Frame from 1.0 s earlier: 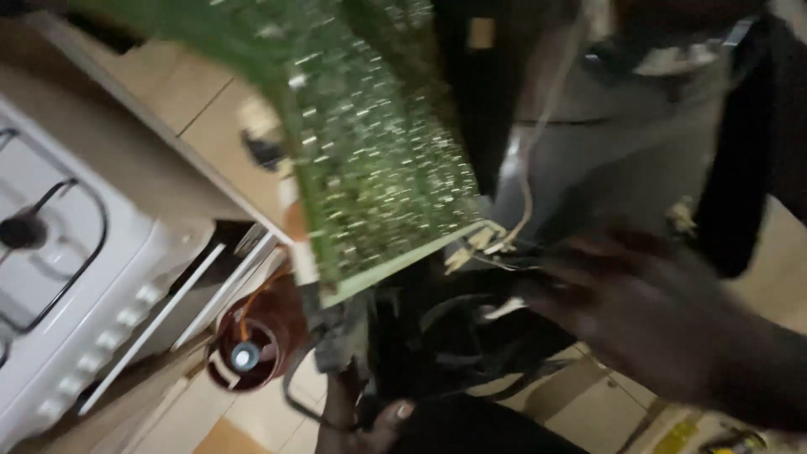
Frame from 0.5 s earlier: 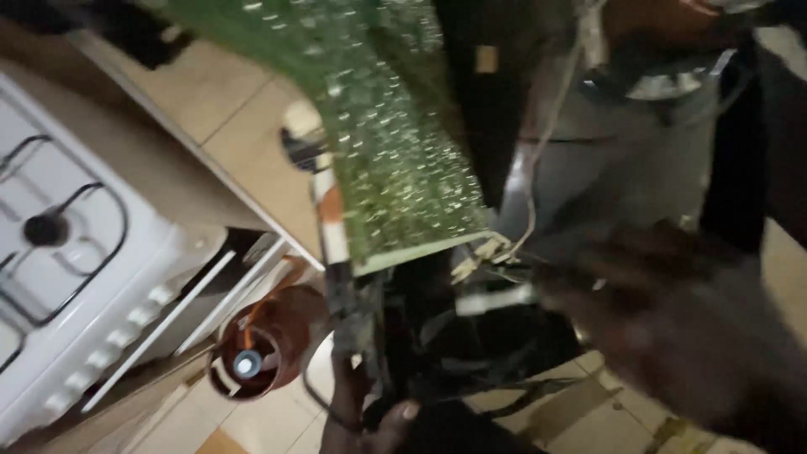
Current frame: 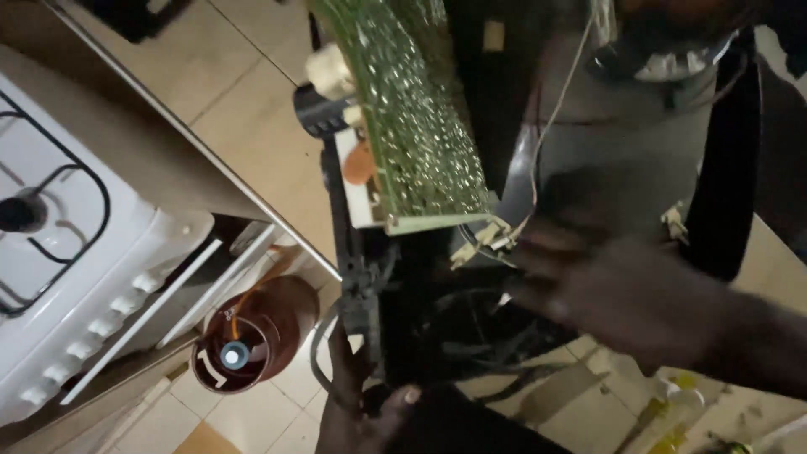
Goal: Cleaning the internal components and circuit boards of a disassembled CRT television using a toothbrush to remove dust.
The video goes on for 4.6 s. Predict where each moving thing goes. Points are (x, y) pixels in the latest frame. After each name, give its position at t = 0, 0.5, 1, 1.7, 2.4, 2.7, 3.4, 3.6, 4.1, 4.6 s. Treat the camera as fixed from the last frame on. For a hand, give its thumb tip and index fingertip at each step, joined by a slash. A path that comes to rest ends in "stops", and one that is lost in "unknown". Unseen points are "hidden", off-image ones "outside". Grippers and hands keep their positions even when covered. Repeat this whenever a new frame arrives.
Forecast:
white and green toothbrush: (507, 299) (492, 277) (505, 275) hidden hidden (497, 295) (506, 277) (477, 301) (479, 277) (470, 296)
left hand: (417, 391)/(346, 313) (394, 393)/(330, 322) (402, 396)/(337, 317) (428, 391)/(356, 310) (433, 385)/(361, 312) (437, 394)/(368, 316) (422, 402)/(355, 322) (417, 402)/(346, 319) (398, 407)/(342, 334) (386, 404)/(326, 343)
right hand: (582, 305)/(525, 275) (555, 286)/(523, 263) (591, 291)/(532, 250) (532, 301)/(527, 289) (541, 321)/(496, 285) (583, 319)/(531, 282) (573, 302)/(541, 257) (539, 276)/(481, 278) (576, 270)/(524, 250) (620, 346)/(482, 279)

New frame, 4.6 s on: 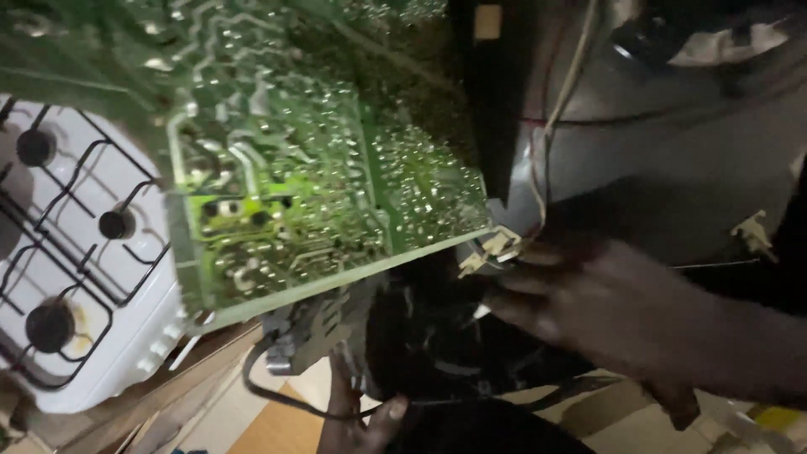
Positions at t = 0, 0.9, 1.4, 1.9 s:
white and green toothbrush: (484, 309) (497, 296) (487, 298) (543, 375)
right hand: (667, 383)/(494, 294) (621, 380)/(524, 295) (579, 330)/(513, 268) (627, 361)/(568, 352)

